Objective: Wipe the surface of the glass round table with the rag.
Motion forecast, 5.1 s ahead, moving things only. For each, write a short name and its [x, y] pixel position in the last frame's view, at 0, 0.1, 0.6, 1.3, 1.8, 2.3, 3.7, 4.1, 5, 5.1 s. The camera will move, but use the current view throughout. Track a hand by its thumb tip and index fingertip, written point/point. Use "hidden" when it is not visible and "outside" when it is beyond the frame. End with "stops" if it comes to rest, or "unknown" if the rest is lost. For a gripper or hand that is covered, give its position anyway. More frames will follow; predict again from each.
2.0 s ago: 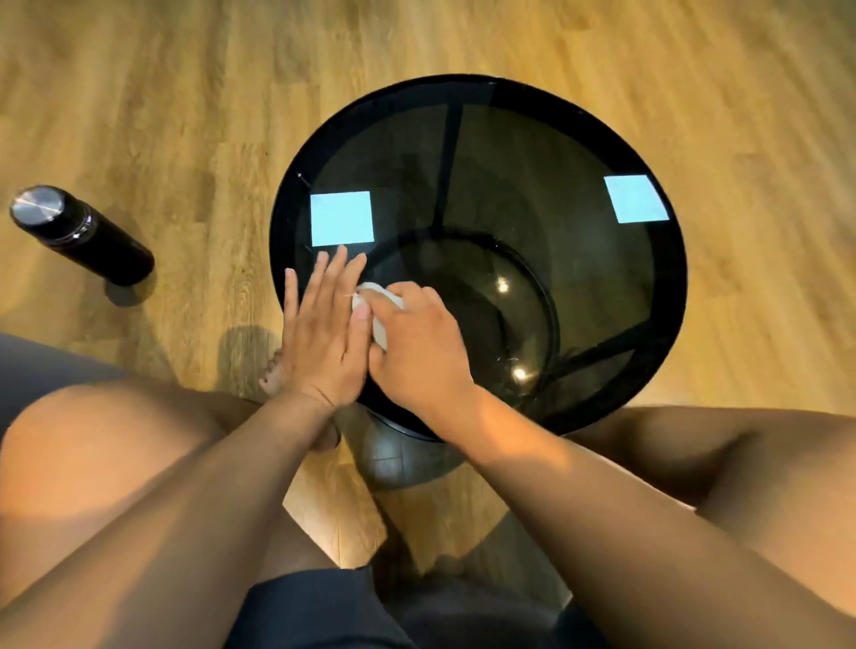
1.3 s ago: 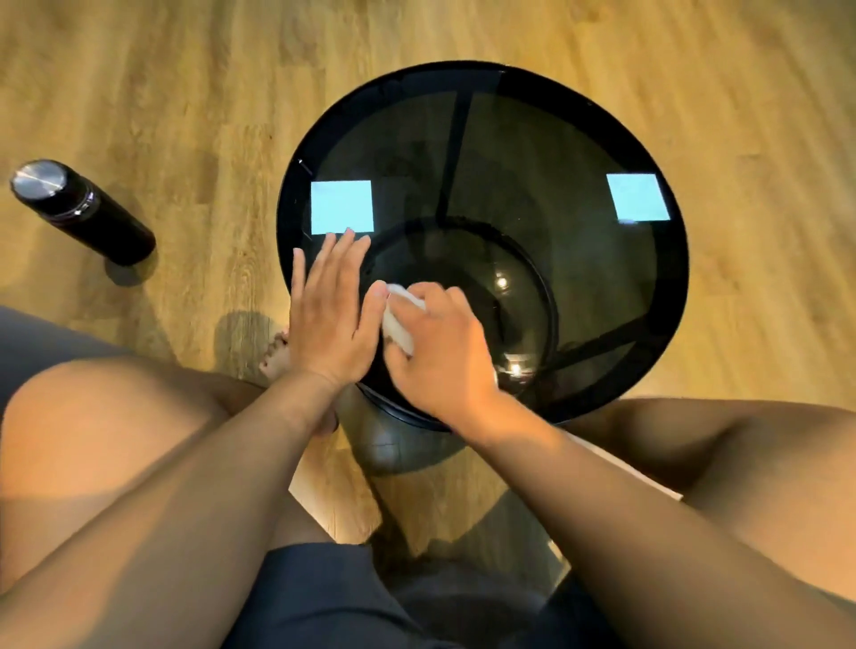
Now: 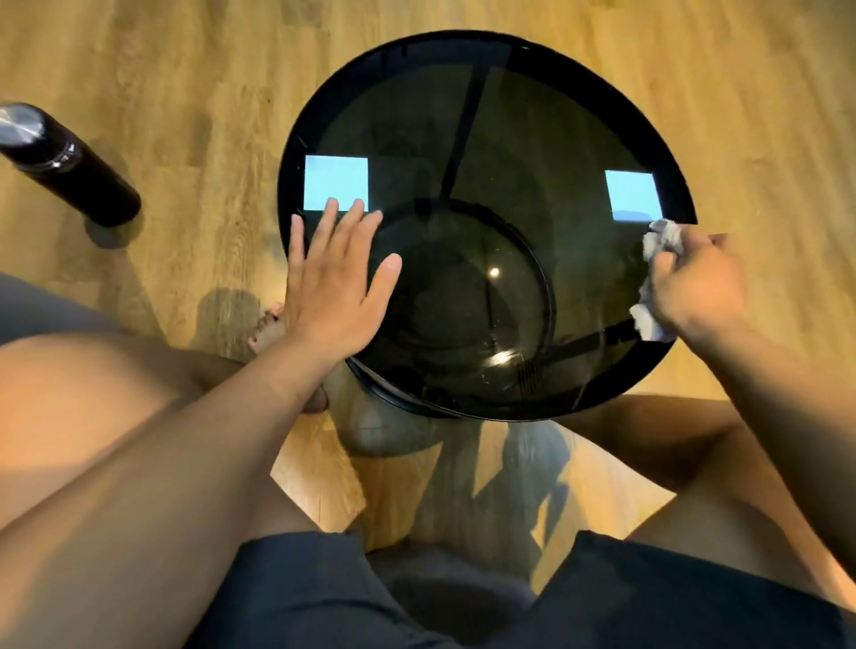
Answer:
white rag: [655, 268] [588, 229] [621, 261] [437, 212] [470, 164] [616, 226] [401, 56] [434, 357] [419, 29] [428, 37]
left hand: [386, 251]/[369, 214] [386, 250]/[372, 215] [386, 250]/[368, 213] [361, 240]/[334, 199] [364, 239]/[341, 196] [379, 244]/[347, 200] [363, 213]/[333, 174] stops
right hand: [655, 251]/[657, 242] [590, 242]/[591, 225] [639, 260]/[642, 238] [451, 223]/[435, 195] [456, 180]/[452, 161] [624, 226]/[611, 210] [412, 61]/[414, 37] [432, 391]/[426, 360] [422, 27]/[429, 58] [434, 39]/[438, 46]

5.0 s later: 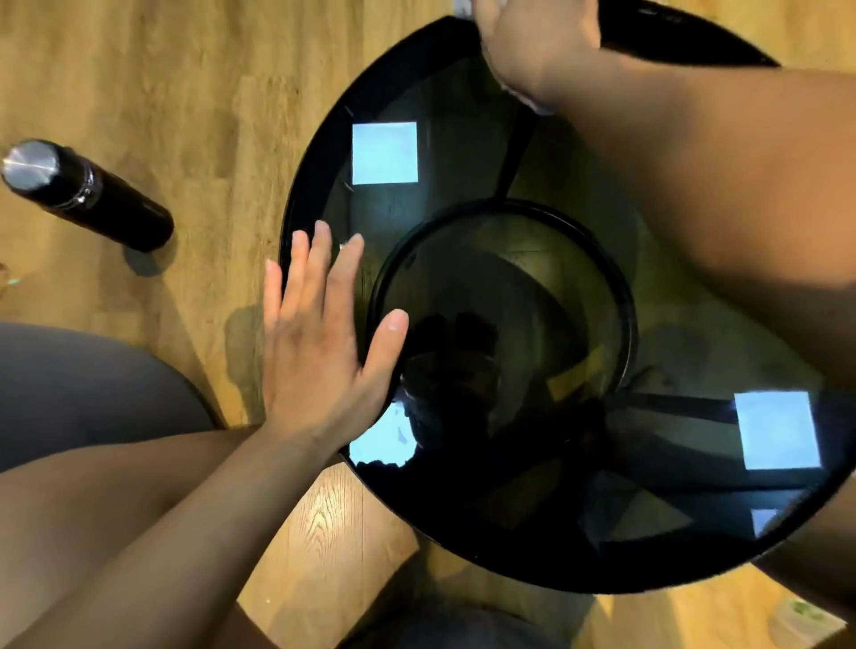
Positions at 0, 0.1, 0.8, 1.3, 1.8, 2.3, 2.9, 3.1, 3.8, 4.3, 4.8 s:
white rag: [463, 8] [476, 19] [563, 351] [593, 360] [623, 370] [672, 92] [718, 155] [736, 370] [757, 26] [846, 250] [500, 465]
left hand: [389, 305]/[352, 236] [392, 304]/[353, 236] [406, 312]/[362, 242] unknown
right hand: [467, 5]/[478, 47] [485, 22]/[491, 28] [568, 346]/[566, 313] unknown

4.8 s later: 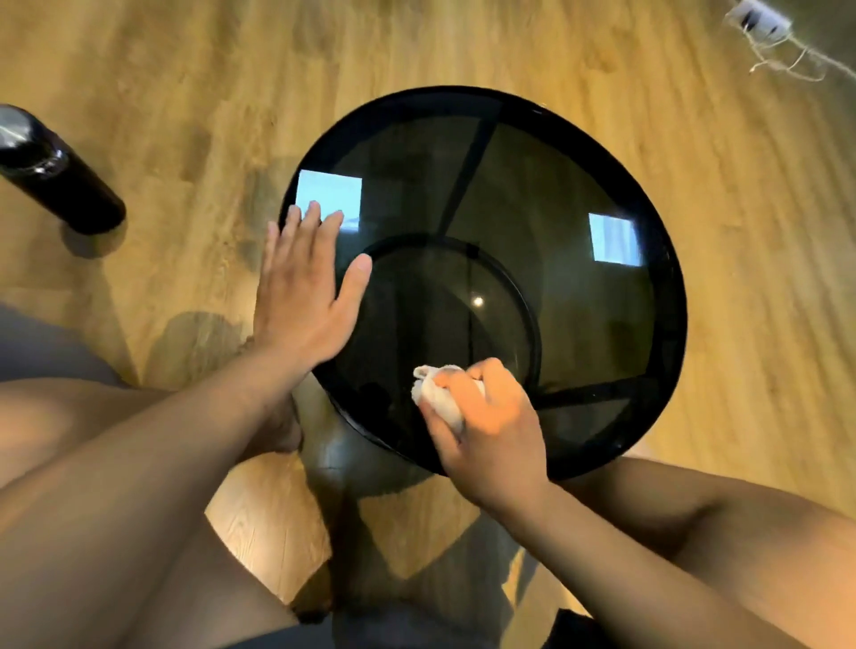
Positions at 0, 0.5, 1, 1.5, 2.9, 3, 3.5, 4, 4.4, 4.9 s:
white rag: [439, 392] [393, 111] [347, 204] [373, 390] [407, 525] [433, 554] [374, 378] [332, 168] [465, 487] [441, 390]
left hand: [357, 253]/[332, 214] [353, 254]/[331, 211] [336, 242]/[310, 200] [320, 234]/[299, 195] [363, 328]/[349, 265] [373, 342]/[358, 280] [345, 332]/[320, 276] [323, 299]/[293, 260] [337, 312]/[306, 265] [337, 305]/[314, 262]
right hand: [426, 383]/[436, 375] [383, 105]/[405, 107] [334, 224]/[346, 213] [357, 392]/[366, 376] [384, 546]/[399, 510] [410, 577]/[423, 536] [351, 376]/[364, 369] [320, 173]/[340, 177] [468, 484]/[477, 463] [427, 398]/[458, 378]

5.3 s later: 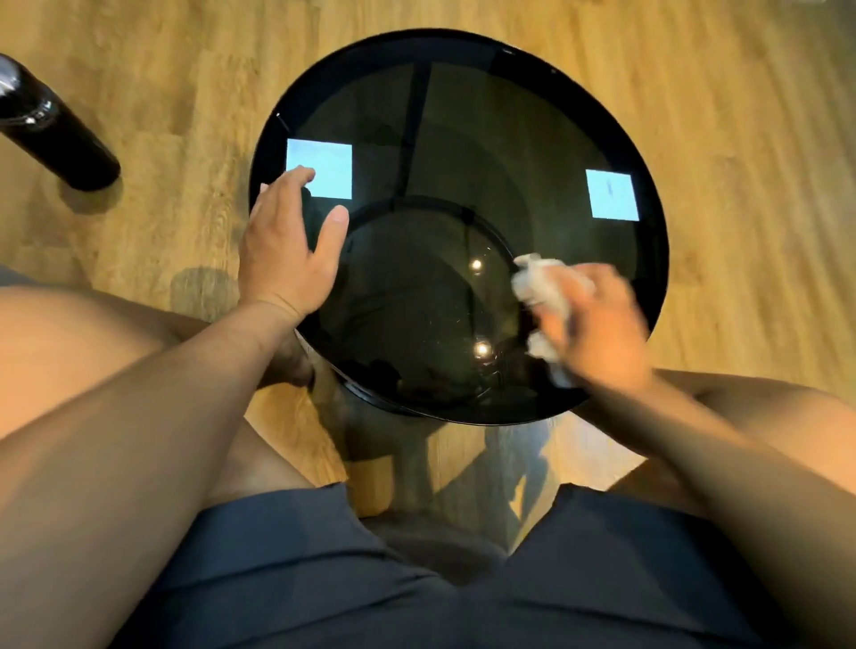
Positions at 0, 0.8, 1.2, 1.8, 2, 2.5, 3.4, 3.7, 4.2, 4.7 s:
white rag: [540, 294] [551, 256] [484, 164] [451, 276] [642, 225] [394, 30] [575, 321] [509, 289] [534, 298] [417, 264]
left hand: [337, 208]/[309, 173] [349, 215]/[320, 171] [323, 198]/[281, 146] [333, 205]/[293, 156] [331, 204]/[290, 157] [325, 205]/[289, 157] [363, 241]/[331, 181] [347, 227]/[312, 172] [337, 220]/[301, 170] [328, 217]/[297, 169]
right hand: [544, 318]/[548, 273] [550, 270]/[555, 226] [479, 177]/[497, 158] [464, 310]/[458, 256] [635, 240]/[649, 218] [387, 33]/[410, 18] [589, 315]/[581, 293] [484, 300]/[497, 279] [537, 309]/[539, 272] [402, 280]/[414, 254]

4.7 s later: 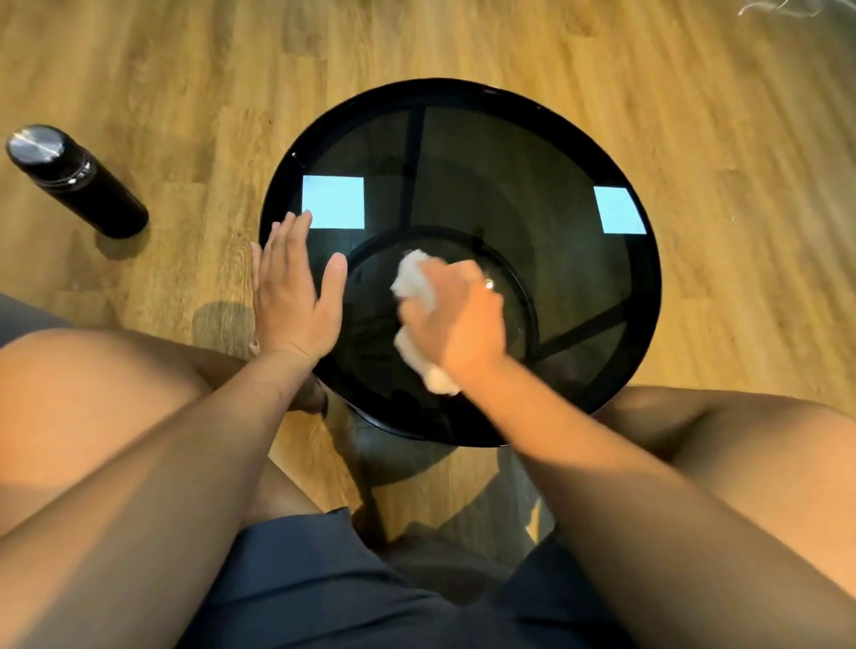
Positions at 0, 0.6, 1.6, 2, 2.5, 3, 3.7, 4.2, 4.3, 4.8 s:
white rag: [415, 294] [615, 283] [457, 358] [333, 232] [308, 152] [475, 402] [343, 98] [462, 311] [514, 381] [434, 137]
left hand: [331, 255]/[302, 214] [328, 254]/[299, 217] [314, 251]/[291, 218] [308, 253]/[292, 223] [316, 252]/[297, 222] [325, 256]/[305, 230] [319, 259]/[302, 232] [327, 256]/[311, 232] [338, 259]/[316, 230] [363, 279]/[334, 232]
right hand: [401, 310]/[411, 285] [593, 287]/[610, 269] [440, 373]/[449, 343] [323, 223]/[324, 207] [302, 131]/[316, 134] [467, 419]/[457, 382] [340, 89]/[347, 113] [473, 325]/[466, 313] [517, 379]/[509, 360] [436, 124]/[445, 137]

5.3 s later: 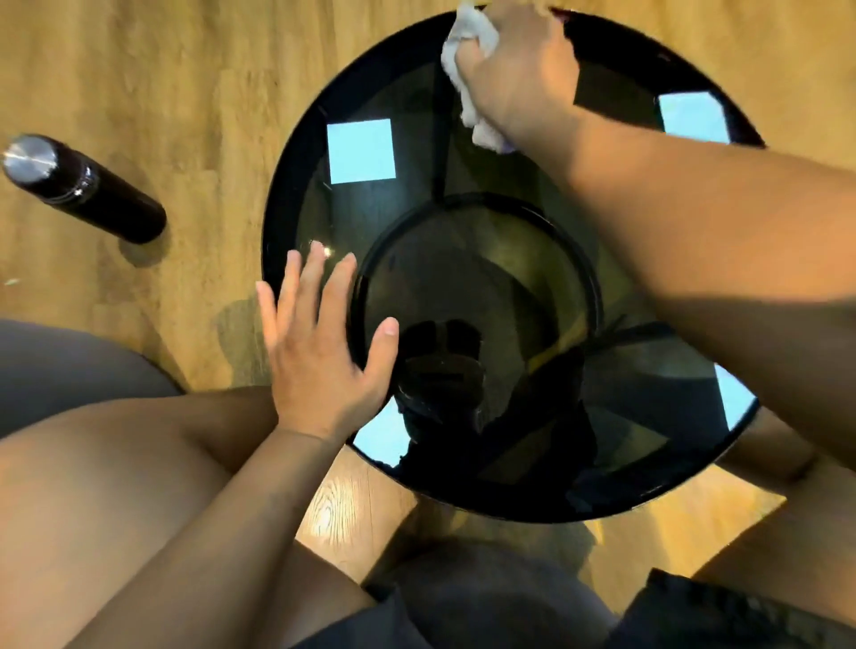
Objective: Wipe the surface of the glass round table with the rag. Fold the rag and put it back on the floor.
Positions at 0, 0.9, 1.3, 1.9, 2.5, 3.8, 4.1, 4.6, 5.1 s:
white rag: [465, 54] [533, 118] [542, 44] [701, 344] [506, 422] [543, 472] [542, 466] outside outside
left hand: [382, 315]/[346, 259] [374, 315]/[332, 260] [374, 313]/[327, 260] [371, 310]/[318, 251] [489, 420]/[475, 393] [514, 473]/[517, 412] [502, 458]/[488, 378] outside outside
right hand: [458, 28]/[457, 80] [548, 84]/[557, 100] outside/[593, 14] [711, 327]/[707, 312] [532, 401]/[516, 362] [588, 427]/[565, 390] [640, 435]/[594, 371] outside outside

